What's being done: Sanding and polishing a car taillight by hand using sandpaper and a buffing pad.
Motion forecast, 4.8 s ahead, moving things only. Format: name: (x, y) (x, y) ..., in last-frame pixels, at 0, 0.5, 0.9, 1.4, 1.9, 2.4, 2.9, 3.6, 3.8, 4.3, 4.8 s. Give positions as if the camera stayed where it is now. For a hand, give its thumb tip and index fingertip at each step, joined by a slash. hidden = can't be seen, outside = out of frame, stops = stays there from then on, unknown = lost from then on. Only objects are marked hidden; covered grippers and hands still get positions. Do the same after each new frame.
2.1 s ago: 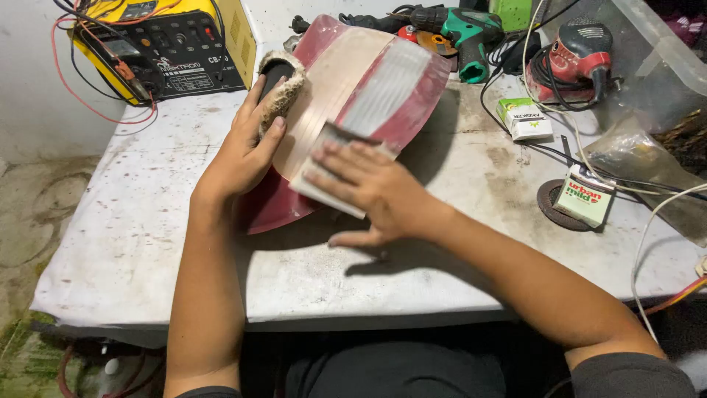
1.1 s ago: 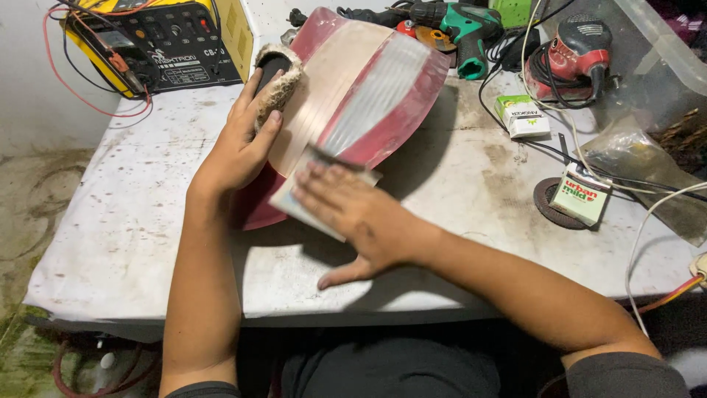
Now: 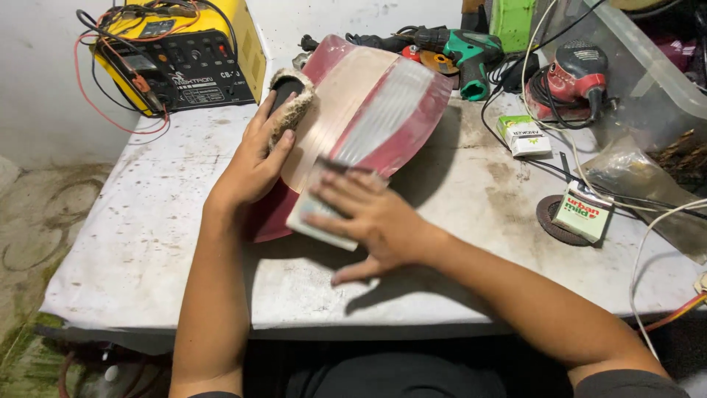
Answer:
red and clear car taillight: (349, 130) (345, 135) (342, 137) (341, 137) (338, 131) (336, 136) (343, 137) stops
folded sandpaper sheet: (336, 202) (390, 134) (403, 116) (394, 136) (434, 106) (441, 106) (431, 106) (354, 167) (415, 105) (406, 117) (378, 132)
round wool buffing pad with black back: (288, 103) (289, 102) (288, 102) (288, 105) (296, 197) (403, 186) (291, 100) (288, 104) stops
left hand: (293, 134)/(296, 96) (292, 132)/(297, 94) (290, 131)/(294, 95) (293, 138)/(297, 100) (318, 239)/(324, 193) (411, 227)/(431, 193) (303, 125)/(300, 88) (286, 138)/(295, 102) stops
right hand: (332, 292)/(302, 220) (356, 210)/(350, 140) (375, 170)/(369, 119) (377, 171)/(358, 142) (418, 129)/(405, 102) (436, 120)/(423, 92) (408, 144)/(398, 107) (339, 214)/(314, 191) (395, 140)/(374, 115) (369, 159)/(355, 123) (345, 209)/(335, 147)

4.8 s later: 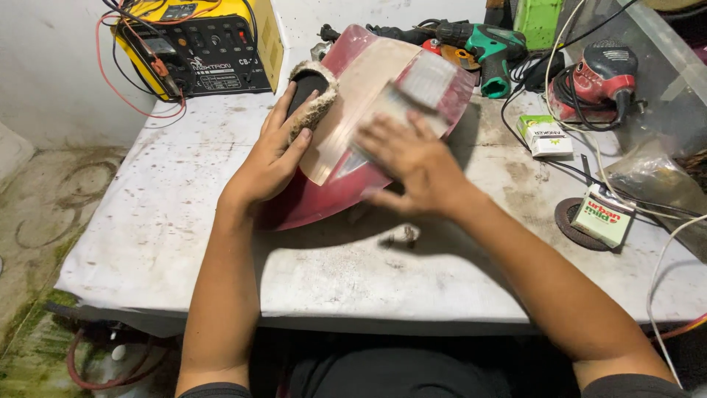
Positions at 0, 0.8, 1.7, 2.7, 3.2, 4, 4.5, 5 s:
folded sandpaper sheet: (400, 126) (395, 136) (424, 115) (415, 114) (409, 128) (400, 132) (397, 139) (387, 149)
right hand: (362, 203)/(355, 139) (355, 217)/(348, 148) (391, 172)/(383, 124) (381, 170)/(373, 118) (360, 211)/(355, 140) (361, 203)/(353, 138) (354, 217)/(346, 146) (345, 232)/(336, 163)

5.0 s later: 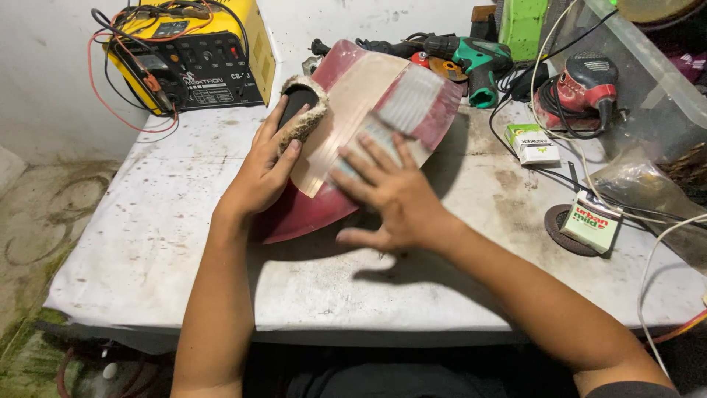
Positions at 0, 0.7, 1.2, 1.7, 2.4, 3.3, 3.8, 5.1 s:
folded sandpaper sheet: (378, 159) (341, 208) (347, 204) (337, 219) (403, 145) (388, 154) (392, 150) (342, 204)
right hand: (338, 242)/(328, 173) (318, 284)/(298, 228) (321, 290)/(300, 225) (320, 291)/(299, 237) (367, 193)/(354, 156) (358, 194)/(336, 164) (340, 218)/(339, 156) (319, 301)/(298, 228)

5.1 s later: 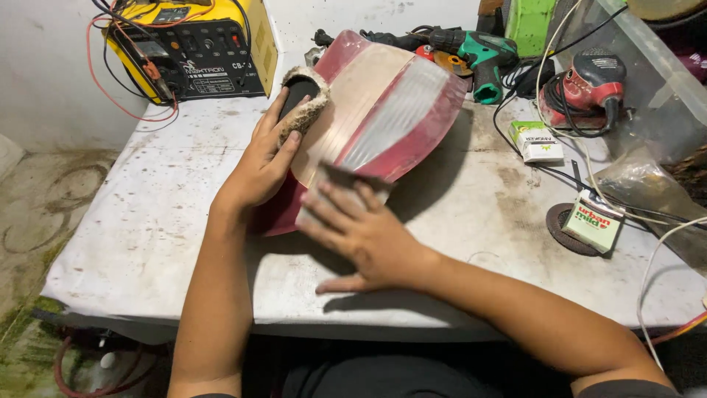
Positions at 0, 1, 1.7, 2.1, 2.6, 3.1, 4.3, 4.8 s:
folded sandpaper sheet: (344, 199) (346, 195) (355, 182) (350, 188) (363, 172) (443, 109) (434, 109) (403, 133)
round wool buffing pad with black back: (303, 101) (304, 101) (302, 103) (304, 102) (305, 101) (283, 187) (308, 100) (298, 96)
left hand: (298, 134)/(311, 100) (296, 133)/(310, 99) (295, 135)/(307, 102) (296, 132)/(309, 99) (298, 133)/(311, 98) (301, 236)/(306, 186) (306, 134)/(319, 97) (289, 118)/(286, 82)
right hand: (318, 297)/(299, 223) (319, 280)/(300, 221) (330, 255)/(313, 201) (323, 279)/(304, 209) (331, 253)/(318, 195) (407, 144)/(398, 110) (390, 151)/(389, 109) (360, 189)/(352, 140)

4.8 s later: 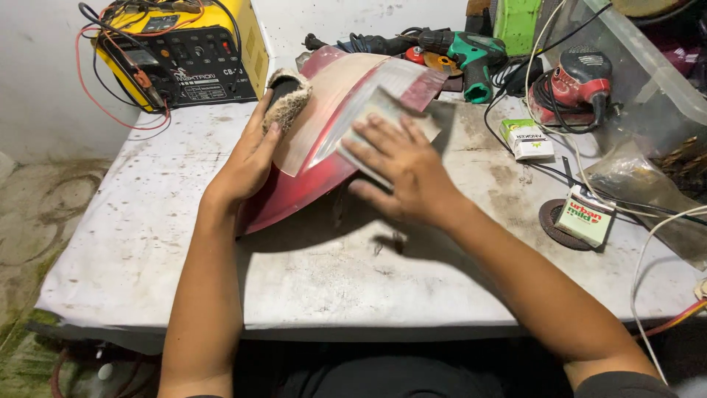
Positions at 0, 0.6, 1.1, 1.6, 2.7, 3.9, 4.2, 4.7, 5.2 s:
folded sandpaper sheet: (392, 135) (369, 160) (345, 189) (341, 192) (372, 143) (359, 164) (389, 134) stops
round wool buffing pad with black back: (287, 102) (295, 105) (300, 106) stops
left hand: (279, 123)/(275, 88) (287, 136)/(300, 104) (295, 140)/(311, 106) stops
right hand: (352, 192)/(342, 144) (341, 222)/(327, 178) (331, 239)/(309, 215) (329, 238)/(305, 218) (354, 186)/(335, 167) (330, 235)/(315, 185) (356, 186)/(347, 148) (357, 176)/(352, 133) (355, 183)/(348, 133)

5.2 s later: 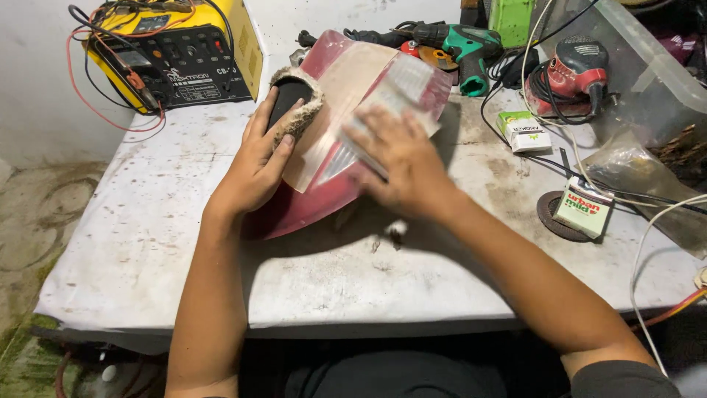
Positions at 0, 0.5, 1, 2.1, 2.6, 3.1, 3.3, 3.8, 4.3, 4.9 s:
folded sandpaper sheet: (389, 130) (386, 132) (382, 134) (395, 121) (382, 137) (372, 147) (395, 126) (382, 137) (371, 149) (339, 193)
right hand: (351, 179)/(343, 130) (353, 183)/(343, 137) (350, 195)/(340, 144) (361, 187)/(353, 123) (349, 210)/(341, 139) (346, 220)/(334, 154) (352, 191)/(354, 122) (350, 205)/(340, 143) (342, 227)/(331, 156) (328, 261)/(304, 205)

